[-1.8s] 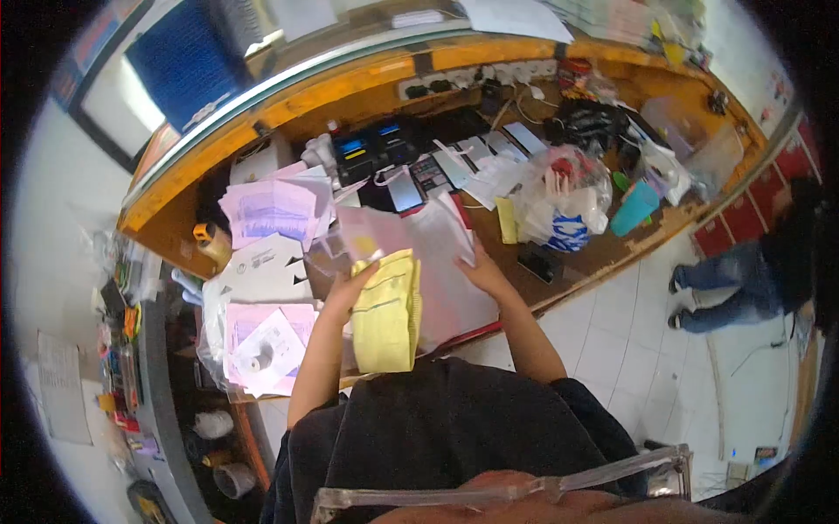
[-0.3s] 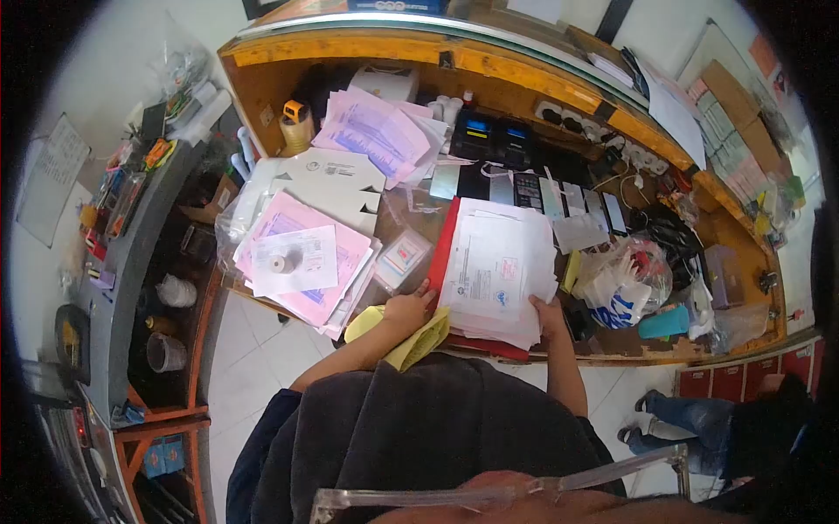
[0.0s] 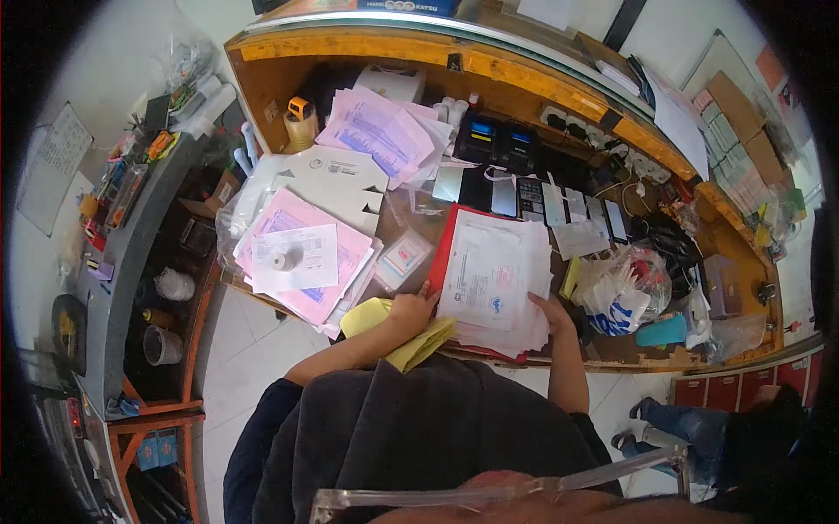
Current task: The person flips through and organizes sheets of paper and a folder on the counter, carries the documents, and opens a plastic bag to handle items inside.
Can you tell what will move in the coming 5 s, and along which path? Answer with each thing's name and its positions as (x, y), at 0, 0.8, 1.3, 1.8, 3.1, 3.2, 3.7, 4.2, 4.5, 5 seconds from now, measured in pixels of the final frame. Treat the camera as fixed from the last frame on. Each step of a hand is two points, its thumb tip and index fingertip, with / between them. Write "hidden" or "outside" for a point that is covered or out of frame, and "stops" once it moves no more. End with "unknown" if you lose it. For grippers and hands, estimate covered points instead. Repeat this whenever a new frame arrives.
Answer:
left hand: (426, 310)/(437, 291) (426, 307)/(436, 292) (428, 308)/(437, 293) (429, 307)/(442, 289) (443, 310)/(447, 292) (442, 304)/(444, 292) (440, 306)/(447, 288) (445, 314)/(453, 282) (442, 309)/(450, 284) (443, 308)/(447, 289)
right hand: (530, 295)/(531, 289) (524, 304)/(532, 292) (528, 303)/(529, 295) (571, 314)/(538, 304) (468, 317)/(471, 305) (485, 309)/(469, 308) (462, 290)/(470, 284) (465, 278)/(464, 276) (462, 283)/(464, 282) (449, 287)/(467, 274)

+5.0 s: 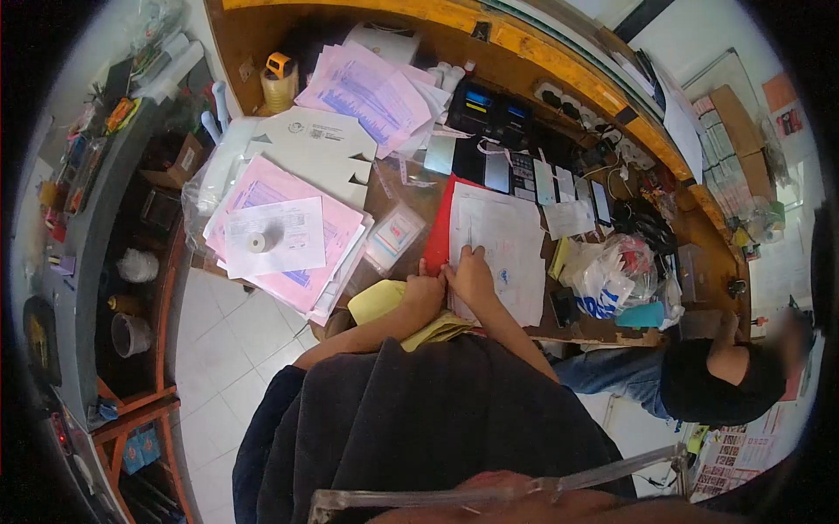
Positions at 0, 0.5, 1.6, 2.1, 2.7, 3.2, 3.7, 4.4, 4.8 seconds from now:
folded yellow papers: (412, 320) (409, 318) (418, 291) (415, 290) (417, 286) (415, 287) (402, 272) stops
left hand: (438, 288)/(441, 268) (436, 289)/(445, 263) (454, 264)/(454, 260) (449, 265)/(447, 262) (446, 265)/(449, 260) (443, 268)/(446, 261) (441, 261)/(446, 253) (449, 257)/(453, 240) (446, 257)/(455, 237)
right hand: (447, 268)/(466, 255) (451, 270)/(460, 270) (469, 270)/(469, 271) (461, 268)/(462, 268) (464, 268)/(466, 269) (472, 232)/(463, 229) (467, 227)/(453, 226) (468, 221)/(463, 225) (471, 221)/(462, 226)

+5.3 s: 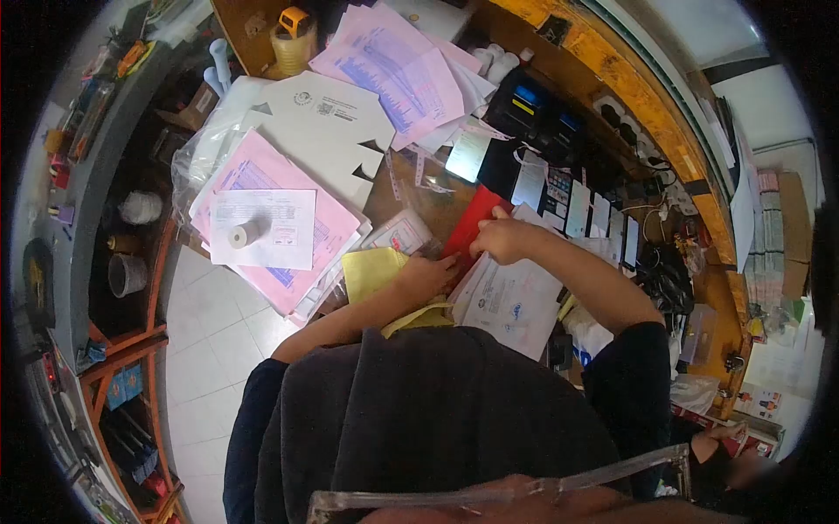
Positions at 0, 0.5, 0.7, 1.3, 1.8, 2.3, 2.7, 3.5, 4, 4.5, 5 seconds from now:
folded yellow papers: (393, 288) (398, 304) (400, 307) (412, 299) (412, 292) (432, 326) outside (597, 473) (592, 396) (587, 428) (587, 428)
stack of white documents: (514, 282) (516, 290) (519, 294) (522, 282) (525, 276) (545, 296) (538, 329) (590, 420) stops
left hand: (449, 284)/(458, 267) (444, 288)/(449, 279) (440, 289)/(445, 278) (450, 290)/(454, 287) (444, 290)/(448, 288) (429, 284)/(434, 277) (390, 232)/(373, 221) (515, 266)/(501, 254) (491, 313)/(485, 288) (484, 323)/(471, 273) (486, 298)/(462, 262)
right hand: (496, 254)/(482, 259) (480, 285)/(471, 288) (478, 285)/(470, 288) (479, 281)/(469, 284) (490, 281)/(482, 288) (497, 285)/(484, 289) (487, 297)/(470, 290) (551, 343)/(559, 332) (551, 346)/(562, 347) (544, 330)/(555, 333) (541, 329)/(551, 325)

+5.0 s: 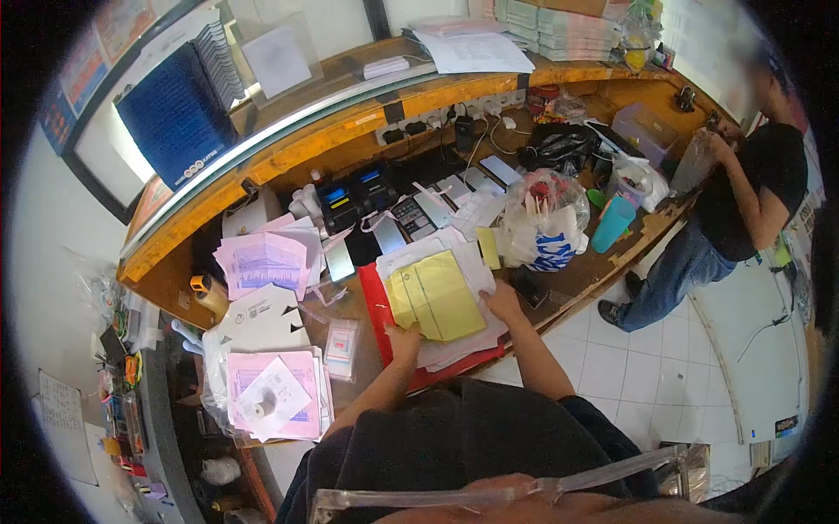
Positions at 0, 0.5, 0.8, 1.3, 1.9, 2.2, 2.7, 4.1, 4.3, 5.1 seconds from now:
white sheet with pink print: hidden hidden hidden hidden (490, 319) (503, 317) (508, 316) (437, 327) (433, 321) (433, 321)
left hand: (417, 319)/(389, 317) (415, 313)/(413, 312) (411, 311)/(415, 309) (409, 325)/(409, 320) (414, 343)/(403, 329) (413, 345)/(401, 330) (414, 345)/(401, 331) (417, 342)/(402, 331) (416, 340)/(402, 331) (412, 336)/(401, 329)
right hand: (481, 294)/(490, 284) (480, 297)/(491, 286) (481, 297)/(491, 288) (482, 306)/(490, 296) (499, 317)/(502, 313) (529, 307)/(529, 303) (541, 285)/(531, 275) (444, 315)/(444, 294) (480, 298)/(491, 286) (463, 289)/(466, 289)

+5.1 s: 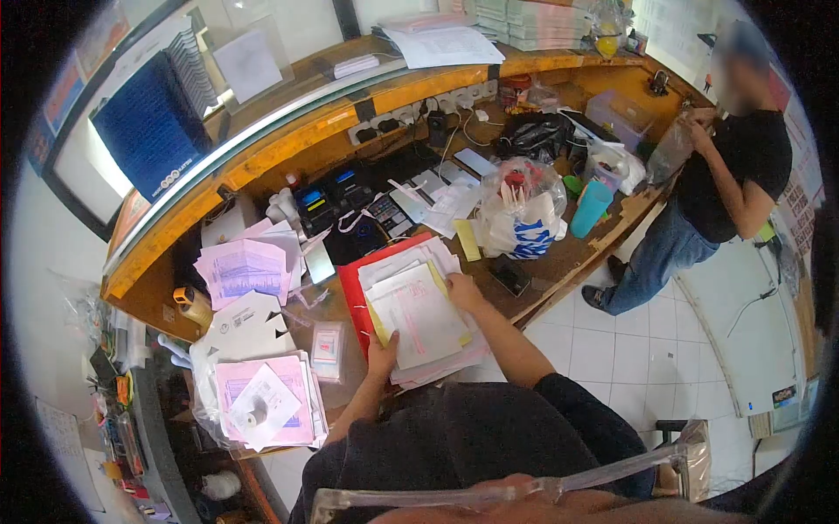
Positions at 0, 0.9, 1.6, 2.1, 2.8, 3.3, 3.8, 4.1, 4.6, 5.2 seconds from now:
white sheet with blue logo: hidden hidden (446, 304) (448, 298) (461, 281) (414, 316) stops
bunch of pink printed forms: (245, 271) (245, 271) (245, 271) (245, 271) (245, 271) (245, 271) (245, 271) (245, 271) (255, 276) (261, 234)
left hand: (397, 332)/(384, 327) (396, 334)/(384, 326) (391, 335)/(381, 324) (387, 336)/(379, 328) (392, 336)/(383, 329) (391, 335)/(384, 329) (400, 350)/(374, 327) (405, 351)/(381, 330) (381, 348)/(369, 328) (397, 348)/(377, 326)
right hand: (444, 282)/(447, 282) (448, 295)/(445, 283) (470, 290)/(466, 277) (464, 288)/(466, 280) (506, 229)/(509, 223) (413, 292)/(421, 267) (397, 326)/(401, 298) (272, 278)/(268, 240) (266, 254)/(264, 240) (276, 205)/(282, 189)

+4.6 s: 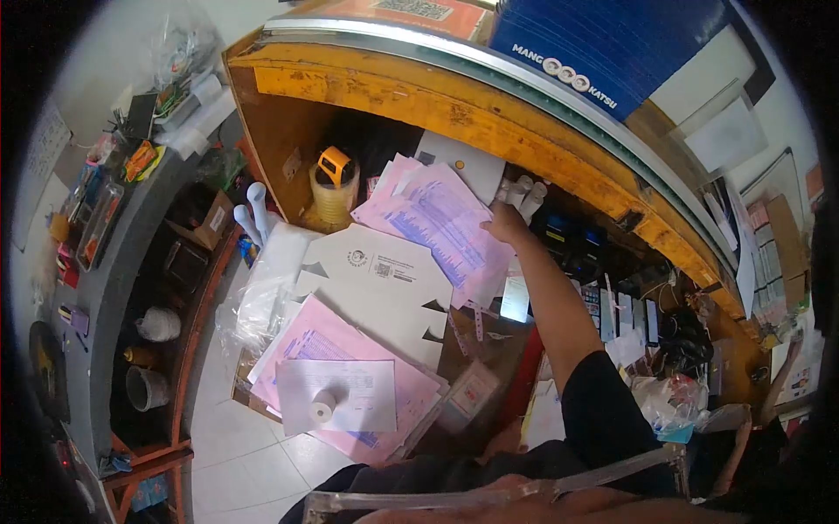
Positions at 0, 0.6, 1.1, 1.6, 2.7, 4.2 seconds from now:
bunch of pink printed forms: (439, 232) (561, 265) (587, 409) (573, 417) stops
left hand: (515, 434)/(509, 400) (528, 446)/(524, 410) (524, 443)/(518, 412) (527, 413)/(518, 389) (537, 435)/(516, 405) (532, 439)/(529, 431)
right hand: (478, 230)/(484, 210) (605, 262)/(610, 243) (598, 441)/(596, 426) (590, 437)/(590, 423) (582, 415)/(613, 400) (596, 446)/(597, 440)

